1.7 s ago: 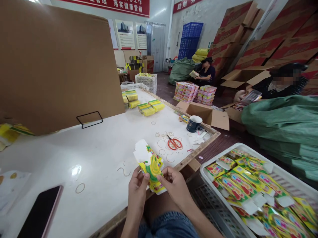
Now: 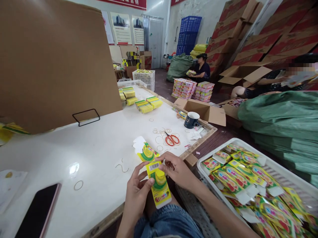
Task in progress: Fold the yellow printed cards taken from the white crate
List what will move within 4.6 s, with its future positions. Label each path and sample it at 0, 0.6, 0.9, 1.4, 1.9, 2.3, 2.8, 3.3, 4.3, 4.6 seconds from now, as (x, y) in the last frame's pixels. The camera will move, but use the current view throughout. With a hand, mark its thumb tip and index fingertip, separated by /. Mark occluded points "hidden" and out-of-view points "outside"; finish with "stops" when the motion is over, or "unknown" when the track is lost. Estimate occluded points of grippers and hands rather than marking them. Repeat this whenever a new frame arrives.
yellow printed card: (147, 152) (150, 157) (153, 157) (147, 170) (147, 168) (154, 181) (155, 179) (157, 181) hidden hidden
yellow printed card: hidden hidden hidden hidden hidden hidden (146, 152) (146, 152) (153, 158) (155, 159)
left hand: (155, 178)/(147, 164) (161, 177)/(158, 160) (151, 171)/(146, 158) (144, 173)/(147, 163) (144, 171)/(132, 161) (152, 181)/(145, 168) (152, 176)/(146, 164) (154, 176)/(146, 163) (159, 172)/(156, 157) (152, 170)/(145, 156)
right hand: (157, 168)/(154, 164) (180, 158)/(179, 156) (161, 156)/(162, 155) (152, 172)/(153, 170) (151, 171)/(153, 169) (154, 165)/(153, 167) (158, 163)/(152, 162) (156, 173)/(153, 161) (178, 157)/(178, 153) (163, 158)/(162, 155)

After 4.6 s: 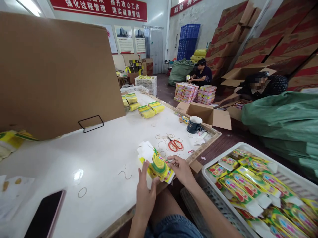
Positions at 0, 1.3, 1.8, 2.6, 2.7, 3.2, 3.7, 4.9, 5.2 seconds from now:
yellow printed card: (159, 165) (151, 186) (148, 196) (153, 184) (154, 180) (162, 195) (160, 189) (167, 191) (167, 188)
left hand: (155, 176)/(148, 162) (143, 181)/(149, 174) (145, 182)/(155, 179) (149, 178)/(147, 172) (152, 181)/(143, 170) (159, 196)/(151, 180) (160, 186)/(153, 171) (165, 186)/(157, 169) (166, 184)/(159, 169)
right hand: (167, 164)/(166, 160) (155, 181)/(157, 176) (158, 189)/(154, 177) (157, 176)/(159, 180) (158, 175)/(159, 178) (161, 179)/(163, 181) (164, 176)/(159, 171) (168, 178)/(168, 172) (170, 175)/(168, 171)

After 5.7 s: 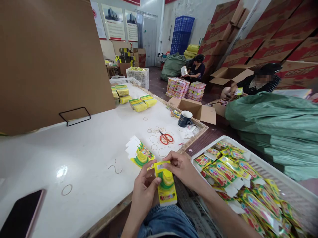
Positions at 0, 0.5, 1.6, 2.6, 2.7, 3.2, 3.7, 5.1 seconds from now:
yellow printed card: (141, 153) (147, 159) (147, 166) (146, 173) (148, 175) (155, 184) (153, 182) (216, 167)
left hand: (162, 177)/(154, 161) (149, 174)/(148, 159) (138, 169)/(138, 159) (143, 175)/(128, 160) (144, 178)/(131, 159) (151, 183)/(139, 163) (152, 180)/(145, 164) (136, 166)/(124, 162)
right hand: (162, 165)/(163, 163) (169, 158)/(169, 153) (156, 162)/(156, 160) (151, 171)/(151, 156) (153, 169)/(150, 153) (156, 163)/(151, 150) (156, 174)/(152, 162) (213, 154)/(212, 151)

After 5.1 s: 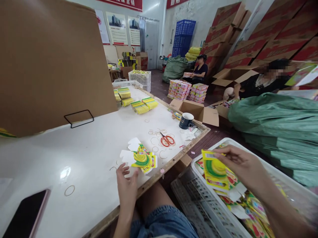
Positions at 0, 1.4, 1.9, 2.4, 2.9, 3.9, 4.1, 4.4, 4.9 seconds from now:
yellow printed card: (140, 160) (135, 160) (136, 163) (134, 182) (135, 199) (132, 187) (131, 187) (132, 185) (138, 179)
left hand: (137, 167)/(125, 163) (135, 169)/(123, 164) (125, 166)/(118, 164) (132, 179)/(136, 169) (137, 190)/(144, 177) (133, 183)/(135, 172) (134, 184)/(137, 174) (134, 182)/(138, 171) (138, 176)/(135, 169)
right hand: (212, 156)/(212, 153) (213, 156)/(215, 157) (156, 159)/(156, 150) (145, 170)/(147, 171) (147, 171)/(143, 169) (145, 178)/(144, 174) (143, 178)/(143, 174) (141, 179)/(143, 177) (144, 171)/(148, 179)

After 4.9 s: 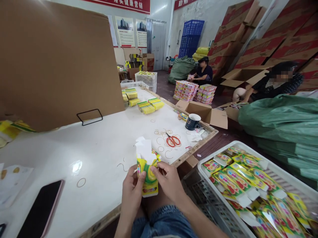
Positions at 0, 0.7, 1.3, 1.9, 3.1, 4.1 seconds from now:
yellow printed card: (149, 173) (158, 186) (156, 183) (157, 185) hidden hidden
yellow printed card: hidden hidden (148, 152) (148, 152) (155, 163) (158, 176)
left hand: (146, 172)/(142, 166) (154, 182)/(143, 162) (156, 179)/(149, 165) (154, 177)/(147, 164) (149, 166)/(146, 157) (153, 176)/(144, 160)
right hand: (151, 168)/(155, 177) (160, 167)/(158, 157) (158, 173)/(157, 161) (158, 173)/(156, 164) (163, 161)/(164, 159) (161, 169)/(160, 155)

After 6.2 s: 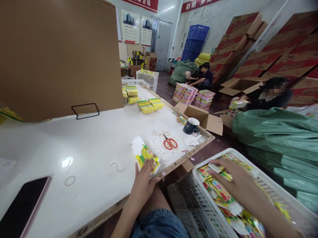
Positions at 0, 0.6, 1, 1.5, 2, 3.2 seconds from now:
yellow printed card: (146, 157) (151, 164) (148, 173) (147, 170) (158, 187) (155, 185)
left hand: (157, 177)/(154, 160) (142, 168)/(137, 158) (143, 173)/(147, 165) (146, 173)/(133, 159) (154, 184)/(144, 165) (153, 180)/(147, 163)
right hand: (207, 169)/(207, 163) (161, 163)/(160, 160) (154, 174)/(153, 172) (153, 171)/(154, 167) (159, 169)/(157, 171) (157, 176)/(155, 164)

